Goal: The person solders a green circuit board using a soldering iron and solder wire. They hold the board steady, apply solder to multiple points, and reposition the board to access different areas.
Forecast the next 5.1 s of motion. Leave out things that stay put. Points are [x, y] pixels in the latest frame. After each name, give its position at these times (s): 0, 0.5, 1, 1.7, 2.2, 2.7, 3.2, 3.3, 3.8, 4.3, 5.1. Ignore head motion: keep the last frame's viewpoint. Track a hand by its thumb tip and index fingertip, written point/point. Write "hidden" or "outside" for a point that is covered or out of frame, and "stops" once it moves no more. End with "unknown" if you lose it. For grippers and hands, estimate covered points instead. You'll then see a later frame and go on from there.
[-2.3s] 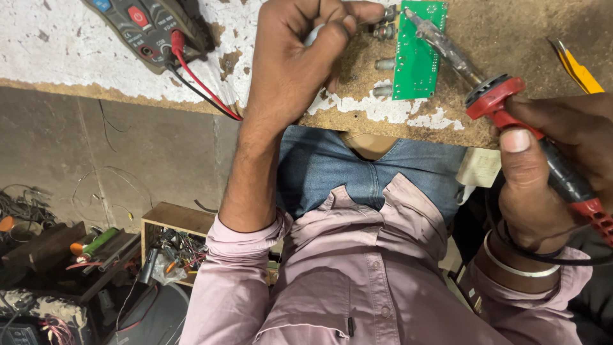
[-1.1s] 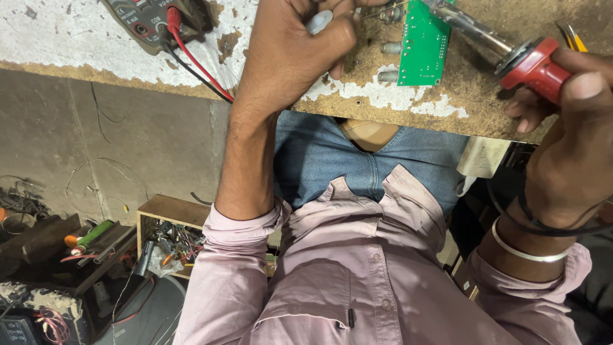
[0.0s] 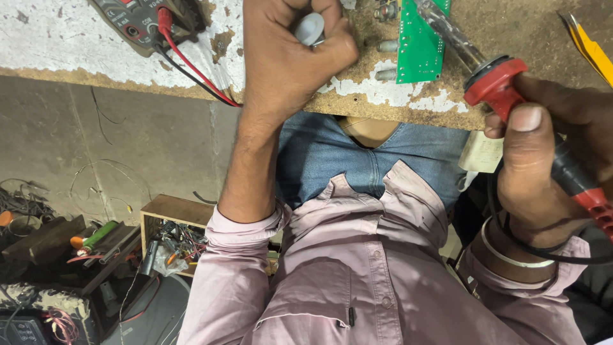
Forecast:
red and black soldering iron: [496, 83] [495, 80] [496, 80] [494, 80] [493, 81] [512, 78] [506, 72] [505, 74] [504, 71] [507, 70] [525, 50]
solder wire spool: [309, 29] [328, 55] [334, 62] [337, 60] [338, 58] [319, 36] [313, 48] [313, 49] [309, 42] [330, 36] [336, 35]
left hand: [351, 32]/[329, 47] [372, 48]/[346, 48] [375, 55]/[351, 53] [375, 53]/[351, 50] [377, 54]/[353, 50] [377, 12]/outside outside outside outside outside [376, 13]/outside
right hand: [528, 116]/[530, 96] [525, 110]/[528, 92] [528, 106]/[538, 94] [527, 106]/[530, 95] [520, 108]/[531, 95] [540, 108]/[546, 90] [522, 94]/[532, 79] [521, 92]/[529, 79] [522, 93]/[533, 82] [533, 88]/[541, 80] [572, 60]/[564, 54]

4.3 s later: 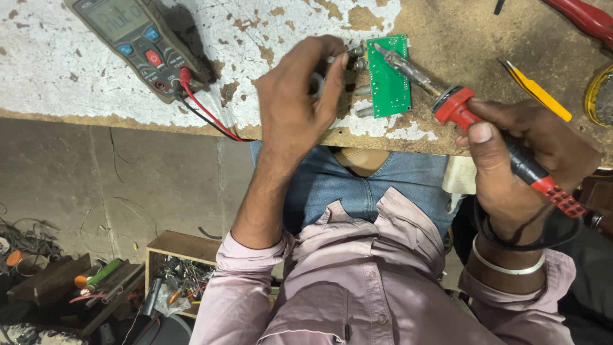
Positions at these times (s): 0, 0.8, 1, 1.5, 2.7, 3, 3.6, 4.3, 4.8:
red and black soldering iron: [455, 106] [467, 91] [469, 92] [481, 114] [479, 117] [479, 118] [477, 119] [486, 127] [459, 132]
solder wire spool: [317, 84] [322, 83] [323, 81] [305, 87] [313, 87] stops
left hand: [342, 57]/[336, 51] [353, 66]/[352, 45] [352, 66]/[348, 43] [341, 67]/[332, 65] [342, 80]/[329, 83] [345, 78]/[328, 83] [345, 80]/[329, 84] [338, 80]/[323, 90] [343, 80]/[329, 85]
right hand: [474, 120]/[483, 114] [501, 99]/[496, 94] [505, 103]/[500, 98] [511, 130]/[513, 127] [514, 127]/[508, 127] [513, 127]/[506, 123] [506, 130]/[507, 130] [513, 151]/[515, 139] [473, 157]/[487, 144]

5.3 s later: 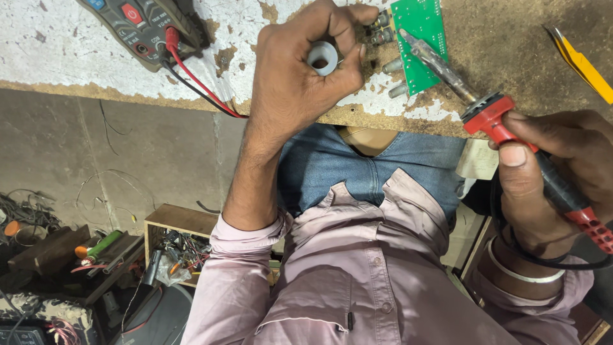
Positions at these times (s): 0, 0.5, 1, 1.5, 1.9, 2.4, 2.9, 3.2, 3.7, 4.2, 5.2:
red and black soldering iron: [489, 116] [482, 116] [483, 116] [484, 115] [484, 114] [485, 112] [488, 108] [486, 107] [482, 108] [483, 108] [513, 97]
green circuit board: [420, 45] [420, 42] [420, 42] [422, 44] [422, 45] [421, 44] [421, 44] [424, 45] [422, 45] [421, 46] [450, 27]
solder wire spool: [322, 58] [321, 57] [322, 57] [325, 58] [327, 57] [327, 56] [326, 54] [328, 55] [327, 54] [328, 56] [335, 46]
left hand: [358, 46]/[341, 53] [359, 43]/[342, 50] [361, 47]/[344, 49] [367, 43]/[349, 46] [367, 42]/[350, 44] [368, 44]/[348, 45] [370, 41]/[352, 42] [374, 44]/[354, 41] [371, 41]/[354, 41] [373, 44]/[357, 41] [380, 39]/[369, 28]
right hand: [507, 151]/[523, 137] [500, 146]/[511, 128] [499, 149]/[514, 131] [500, 149]/[513, 129] [499, 145]/[513, 130] [502, 147]/[515, 129] [504, 145]/[518, 130] [497, 144]/[514, 126] [493, 146]/[508, 126] [492, 145]/[509, 124] [520, 136]/[534, 109]

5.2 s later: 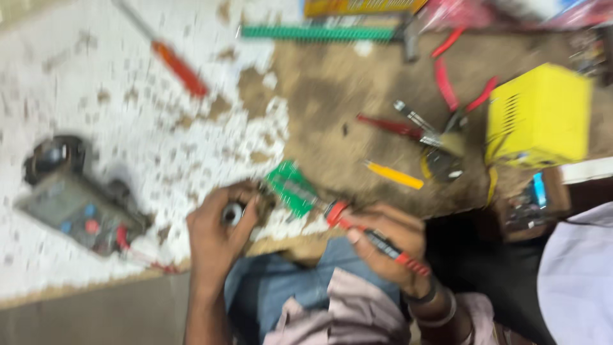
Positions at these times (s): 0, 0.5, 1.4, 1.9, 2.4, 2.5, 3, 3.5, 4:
left hand: [256, 203]/[249, 199] [252, 205]/[245, 200] [252, 206]/[242, 210] stops
right hand: [351, 233]/[349, 217] [356, 232]/[358, 215] [340, 225]/[351, 210] [345, 228]/[355, 210] stops

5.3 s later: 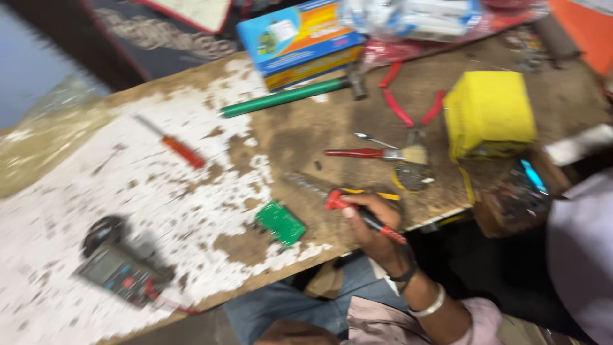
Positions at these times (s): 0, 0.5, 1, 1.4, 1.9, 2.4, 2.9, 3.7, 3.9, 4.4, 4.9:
red and black soldering iron: [334, 199] [336, 200] [340, 203] [339, 203] [343, 204] [341, 203] [337, 209] [344, 230] [345, 230] [371, 215] [389, 211]
solder wire spool: hidden hidden hidden hidden hidden [218, 227] [232, 227] stops
left hand: outside/[332, 335] outside outside outside [212, 227]/[214, 218] [227, 220]/[209, 214] [299, 255]/[241, 211] [293, 252]/[261, 214] stops
right hand: [345, 207]/[345, 198] [346, 209]/[348, 199] [350, 211]/[352, 201] [349, 213]/[353, 202] [356, 214]/[357, 203] [352, 211]/[356, 203] [349, 215]/[352, 206] [352, 239]/[357, 230] [354, 236]/[359, 226] [392, 211]/[388, 219] [413, 213]/[404, 218]

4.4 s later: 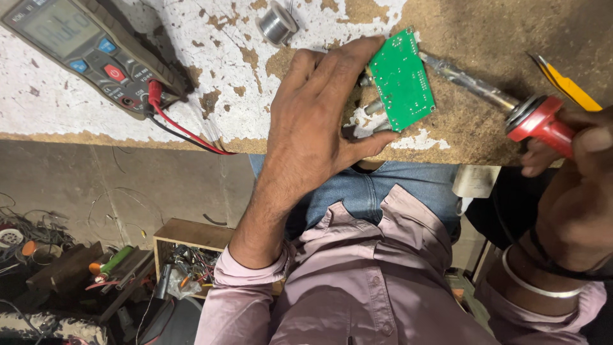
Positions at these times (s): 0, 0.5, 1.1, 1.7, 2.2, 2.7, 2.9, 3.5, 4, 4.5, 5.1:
red and black soldering iron: [536, 120] [548, 113] [540, 107] outside outside [539, 96] [535, 94] [547, 87] [531, 100] [515, 123] outside
green circuit board: [402, 80] [402, 80] [401, 83] [397, 78] [401, 76] [404, 74] [407, 74] [412, 78] stops
left hand: [391, 142]/[376, 41] [393, 139]/[380, 38] [389, 142]/[380, 47] [389, 136]/[375, 38] [388, 131]/[372, 32] [391, 135]/[374, 37] [391, 134]/[374, 40] [397, 137]/[379, 46] [403, 134]/[381, 46] [402, 129]/[382, 39] [403, 133]/[380, 25]
right hand: [597, 141]/[562, 142] [600, 146]/[561, 135] [604, 128]/[566, 132] outside outside [597, 100]/[565, 116] [597, 102]/[561, 118] [606, 106]/[551, 114] [585, 125]/[540, 132] [561, 134]/[537, 134] outside

